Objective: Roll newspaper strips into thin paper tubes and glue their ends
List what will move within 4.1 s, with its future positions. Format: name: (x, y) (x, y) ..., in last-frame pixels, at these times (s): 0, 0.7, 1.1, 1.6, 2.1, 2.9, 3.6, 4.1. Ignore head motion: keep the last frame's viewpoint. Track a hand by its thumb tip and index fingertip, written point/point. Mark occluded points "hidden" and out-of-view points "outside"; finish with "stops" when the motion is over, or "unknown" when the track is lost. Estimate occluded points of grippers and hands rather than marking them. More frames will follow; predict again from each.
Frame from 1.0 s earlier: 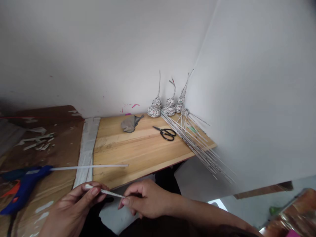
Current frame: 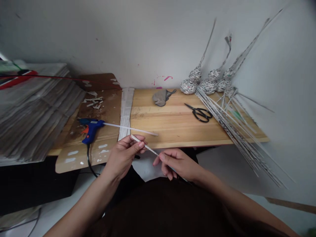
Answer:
thin rolled paper tube: (157, 155) (217, 113) hidden hidden hidden hidden hidden hidden
blue hot glue gun: (92, 128) (92, 128) (88, 126) (84, 124) (82, 127) stops
left hand: (144, 143)/(143, 139) (113, 142)/(112, 135) unknown
right hand: (159, 156)/(156, 166) (219, 112)/(220, 120) (210, 91)/(210, 93) (201, 86)/(204, 86) (193, 94)/(194, 92) (148, 102)/(147, 109) (161, 100)/(162, 100) (161, 99)/(159, 100)

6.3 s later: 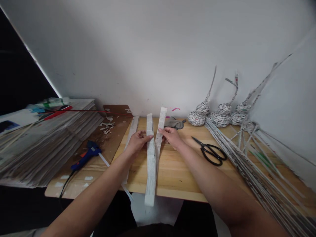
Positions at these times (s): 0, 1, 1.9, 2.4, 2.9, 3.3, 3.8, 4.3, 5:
long newspaper strip: (159, 146) (154, 150) (157, 161) (152, 162) (152, 169) (149, 172) (142, 164) (144, 164) (149, 181)
long newspaper strip: (151, 158) (128, 142) (131, 149) (128, 151) (129, 149) (128, 150) (127, 150) (126, 148) (127, 141)
left hand: (154, 136)/(150, 133) (129, 125)/(126, 120) (138, 189)/(142, 170) (122, 171)/(123, 171) (129, 182)/(135, 167) (124, 170)/(126, 166) (123, 169)/(129, 164) (124, 166)/(123, 161) (134, 155)/(139, 148)
right hand: (158, 129)/(162, 135) (163, 127)/(164, 132) (156, 135)/(160, 140) (155, 138)/(156, 142) (154, 139)/(155, 142) (154, 138)/(155, 143) (155, 136)/(157, 140) (153, 142)/(155, 144) (149, 150)/(148, 152)

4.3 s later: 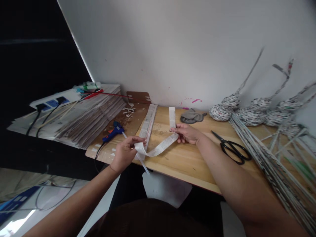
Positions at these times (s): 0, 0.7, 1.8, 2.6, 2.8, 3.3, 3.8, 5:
long newspaper strip: (161, 147) (165, 162) (175, 159) (175, 161) (175, 162) (169, 172) (161, 159) (163, 159)
long newspaper strip: (146, 130) (147, 125) (147, 131) (154, 127) (155, 127) (149, 117) stops
left hand: (144, 145)/(143, 141) (152, 138)/(158, 133) (146, 129)/(149, 129) (152, 135)/(152, 126) (152, 133)/(152, 125) (159, 129)/(160, 126) (172, 191)/(181, 201) (154, 127)/(158, 123)
right hand: (171, 129)/(173, 131) (168, 135)/(166, 137) (175, 132)/(172, 137) (174, 135)/(171, 140) (174, 136)/(171, 141) (169, 142)/(166, 147) (164, 135)/(162, 138) (162, 135)/(160, 139)

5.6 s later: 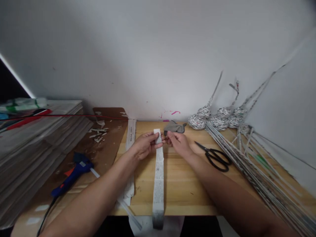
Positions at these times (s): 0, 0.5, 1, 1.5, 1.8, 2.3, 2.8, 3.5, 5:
left hand: (159, 134)/(162, 134) (162, 139)/(163, 141) (163, 139)/(164, 141) (164, 140)/(166, 142) (164, 141)/(167, 144) (165, 145)/(168, 145) (166, 145)/(166, 146) (167, 146)/(166, 149) (163, 139)/(161, 142)
right hand: (167, 132)/(164, 139) (172, 133)/(173, 135) (163, 136)/(160, 139) (162, 138)/(160, 140) (162, 138)/(160, 141) (163, 136)/(164, 142) (163, 136)/(163, 140) (165, 134)/(166, 138) (156, 152)/(162, 148)

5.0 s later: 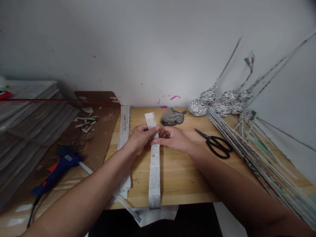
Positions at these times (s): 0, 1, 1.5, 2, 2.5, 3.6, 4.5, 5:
left hand: (162, 127)/(159, 131) (164, 131)/(162, 134) (165, 131)/(165, 135) (166, 132)/(166, 135) (166, 134)/(166, 137) (166, 131)/(166, 137) (168, 139)/(170, 141) (168, 136)/(169, 140)
right hand: (154, 142)/(160, 138) (159, 128)/(159, 127) (162, 128)/(158, 131) (161, 127)/(161, 130) (161, 126)/(164, 130) (160, 127)/(160, 131) (159, 128)/(164, 132) (161, 130)/(160, 134)

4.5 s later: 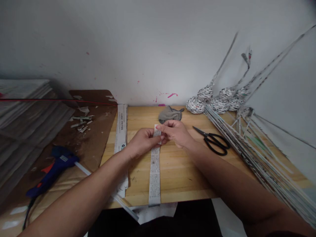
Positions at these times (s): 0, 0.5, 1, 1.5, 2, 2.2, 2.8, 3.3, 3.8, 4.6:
left hand: (166, 137)/(167, 140) (165, 134)/(167, 138) (167, 135)/(167, 138) (167, 134)/(168, 140) (169, 138)/(169, 142) stops

